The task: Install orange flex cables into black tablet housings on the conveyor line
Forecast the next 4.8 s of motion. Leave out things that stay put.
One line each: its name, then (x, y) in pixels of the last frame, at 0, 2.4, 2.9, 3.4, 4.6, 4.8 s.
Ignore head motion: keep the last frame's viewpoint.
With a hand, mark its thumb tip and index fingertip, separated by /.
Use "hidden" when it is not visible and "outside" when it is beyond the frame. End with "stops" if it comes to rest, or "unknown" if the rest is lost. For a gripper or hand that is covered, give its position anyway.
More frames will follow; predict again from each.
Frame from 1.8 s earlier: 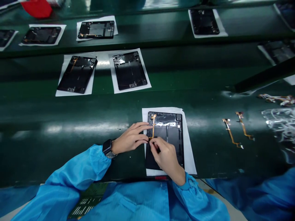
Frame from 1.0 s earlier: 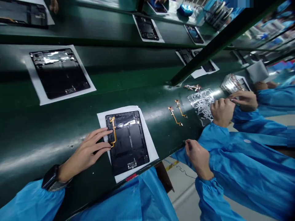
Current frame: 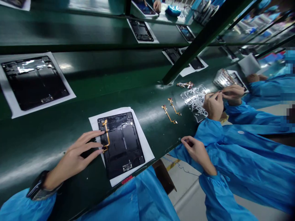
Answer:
black tablet housing on white sheet: (36, 82) outside (66, 115) (130, 144) stops
orange flex cable: (107, 135) outside stops
orange flex cable: hidden hidden hidden (162, 145) (114, 127) (115, 128)
left hand: (101, 150)/(105, 147) (25, 117)/(22, 111) (69, 142)/(73, 138) (143, 175)/(138, 171) (112, 141)/(116, 136) (113, 141)/(116, 137)

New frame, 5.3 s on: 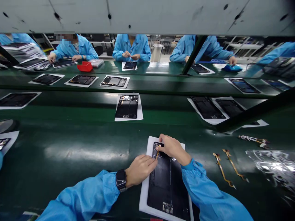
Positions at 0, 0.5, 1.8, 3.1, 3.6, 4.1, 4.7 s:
left hand: (155, 166)/(157, 162) (157, 167)/(160, 164) (159, 172)/(159, 168) (151, 176)/(153, 172) (149, 179)/(154, 174) (149, 179)/(152, 175) (150, 178)/(150, 176)
right hand: (158, 147)/(161, 143) (159, 146)/(162, 143) (159, 146)/(162, 143) (163, 171)/(162, 171) (159, 170)/(160, 173) (158, 172)/(159, 173) (155, 170)/(156, 173)

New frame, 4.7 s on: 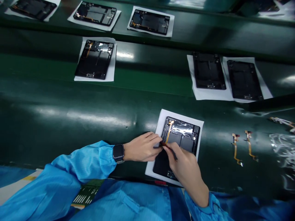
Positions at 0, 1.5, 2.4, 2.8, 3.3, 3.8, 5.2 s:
orange flex cable: (169, 132) (168, 134) (172, 134) (173, 134) (172, 133) (173, 135) (175, 135)
left hand: (159, 153)/(158, 149) (161, 145)/(157, 146) (166, 146)/(163, 147) (169, 149)/(166, 150) (168, 149)/(166, 150) (165, 145)/(164, 146) (167, 137)/(164, 136)
right hand: (167, 147)/(166, 149) (170, 147)/(170, 149) (172, 149)/(170, 149) (171, 150)/(169, 148) (171, 150)/(168, 150) (183, 153)/(180, 155) (247, 192)/(240, 187)

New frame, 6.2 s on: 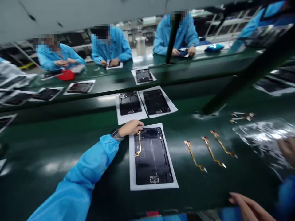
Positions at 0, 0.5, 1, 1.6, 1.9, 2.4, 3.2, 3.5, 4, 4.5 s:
black tablet housing on white sheet: (152, 155) (95, 105) (63, 114) stops
black tablet housing on white sheet: (130, 103) (130, 103) (123, 100) (122, 108) (119, 109) (115, 109) (154, 169) (154, 173) (157, 172) (157, 172)
orange flex cable: (140, 144) (112, 124) (84, 105) stops
orange flex cable: (194, 157) (194, 157) (194, 157) (190, 155) (187, 156) (186, 155) (200, 156) (190, 177) (148, 153) (142, 149)
left hand: (141, 128)/(142, 128) (101, 83)/(97, 90) (126, 114)/(125, 113) (125, 125)/(124, 122) (122, 122)/(121, 121) (122, 123)/(122, 119) (167, 211)/(162, 210) (175, 200)/(167, 169) (140, 166)/(144, 160) (139, 163)/(141, 161)

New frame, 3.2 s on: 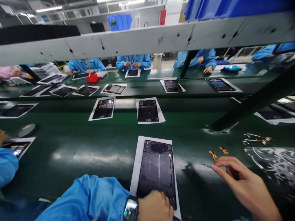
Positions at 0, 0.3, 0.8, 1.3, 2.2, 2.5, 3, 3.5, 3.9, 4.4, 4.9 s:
orange flex cable: (205, 166) (194, 180) (155, 155) (150, 151) (149, 153) stops
left hand: (167, 214)/(162, 211) (177, 196)/(172, 170) (146, 164)/(151, 159) (146, 162)/(148, 161) (146, 164)/(149, 161) (147, 163)/(149, 163) (147, 166)/(150, 164) (147, 166)/(149, 165) (147, 166)/(149, 165) (149, 168)/(149, 166) (146, 169)/(150, 163)
right hand: (213, 168)/(215, 167) (194, 176)/(197, 178) (157, 147)/(157, 149) (149, 144)/(149, 145) (150, 147)/(149, 142) (150, 147)/(151, 143) (150, 146)/(152, 142) (150, 146)/(153, 141) (150, 146)/(153, 141) (150, 146)/(153, 141) (161, 152)/(159, 153)

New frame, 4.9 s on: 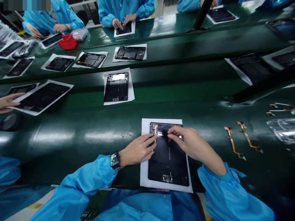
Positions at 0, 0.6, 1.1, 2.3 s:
orange flex cable: (155, 134) (152, 137) stops
left hand: (153, 151)/(157, 145) (149, 162)/(154, 154) stops
right hand: (170, 134)/(168, 135) (160, 149)/(158, 150) (155, 150)/(154, 152) (154, 150)/(155, 151)

